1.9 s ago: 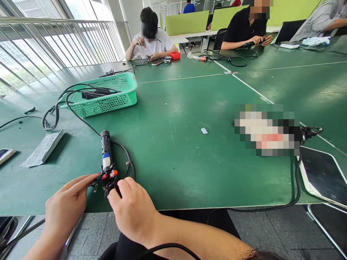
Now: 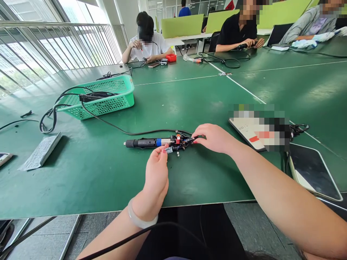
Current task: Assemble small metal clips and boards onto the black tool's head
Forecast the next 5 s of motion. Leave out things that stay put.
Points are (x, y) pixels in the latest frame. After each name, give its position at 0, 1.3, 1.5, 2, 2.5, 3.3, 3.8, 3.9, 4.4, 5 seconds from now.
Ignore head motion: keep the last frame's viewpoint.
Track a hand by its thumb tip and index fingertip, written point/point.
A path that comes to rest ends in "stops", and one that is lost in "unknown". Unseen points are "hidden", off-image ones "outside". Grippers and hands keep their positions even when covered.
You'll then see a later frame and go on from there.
left hand: (165, 148)/(167, 145) (170, 148)/(171, 147) (173, 147)/(171, 147) (175, 147)/(175, 147) (177, 151)/(175, 145) (177, 151)/(175, 144) (175, 152)/(175, 144) (175, 152)/(175, 144) (177, 152)/(176, 146) (178, 152)/(175, 146)
right hand: (194, 139)/(191, 140) (179, 149)/(178, 151) (178, 148)/(178, 151) stops

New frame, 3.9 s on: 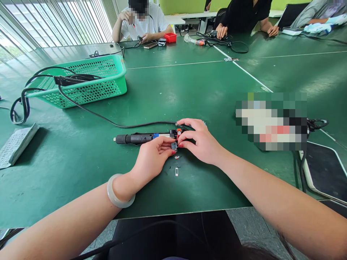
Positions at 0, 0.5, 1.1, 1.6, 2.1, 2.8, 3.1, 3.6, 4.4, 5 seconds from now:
left hand: (174, 151)/(175, 141) (177, 151)/(176, 143) (178, 151)/(175, 143) (178, 152)/(175, 144) (177, 150)/(175, 143) (176, 150)/(173, 142) (175, 152)/(173, 142) (176, 155)/(175, 143) (179, 156)/(175, 147) (176, 153)/(173, 145)
right hand: (180, 142)/(179, 147) (179, 143)/(179, 147) (178, 143)/(180, 147) (178, 143)/(180, 147) (178, 144)/(179, 146) (183, 150)/(181, 153) (181, 157)/(182, 159) (182, 149)/(179, 152) (180, 148)/(181, 153) (179, 159)/(180, 161)

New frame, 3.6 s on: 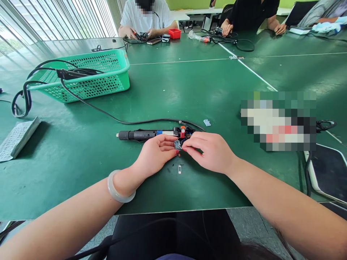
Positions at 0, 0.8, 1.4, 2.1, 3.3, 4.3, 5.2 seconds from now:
right hand: (186, 147)/(183, 149) (184, 145)/(184, 151) (183, 157)/(183, 158) (188, 145)/(184, 148) (184, 147)/(183, 147) (187, 141)/(182, 147) (186, 144)/(182, 148)

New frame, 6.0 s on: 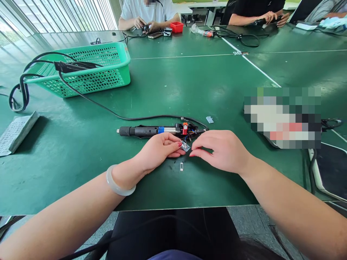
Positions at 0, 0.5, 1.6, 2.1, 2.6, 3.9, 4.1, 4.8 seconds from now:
rectangular metal frame clip: (182, 167) (182, 167) (182, 167) (182, 167) (182, 168) (181, 158) (185, 159) (188, 151)
left hand: (183, 143)/(182, 143) (184, 144)/(183, 143) (185, 144)/(183, 144) (185, 147)/(183, 146) (182, 166)/(185, 166) (178, 158)/(182, 158) (181, 157)/(183, 158) (189, 150)/(189, 148)
right hand: (190, 152)/(192, 152) (189, 159)/(190, 163) (191, 151)/(190, 144) (191, 150)/(191, 149) stops

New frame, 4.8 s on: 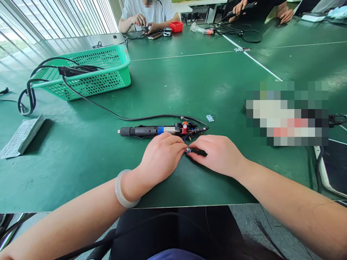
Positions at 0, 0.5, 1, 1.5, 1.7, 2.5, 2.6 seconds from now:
left hand: (187, 149)/(188, 147) (186, 150)/(187, 148) (185, 148)/(184, 148) (186, 151)/(187, 150) (186, 152)/(186, 151) (179, 141)/(183, 143) (181, 143)/(185, 144)

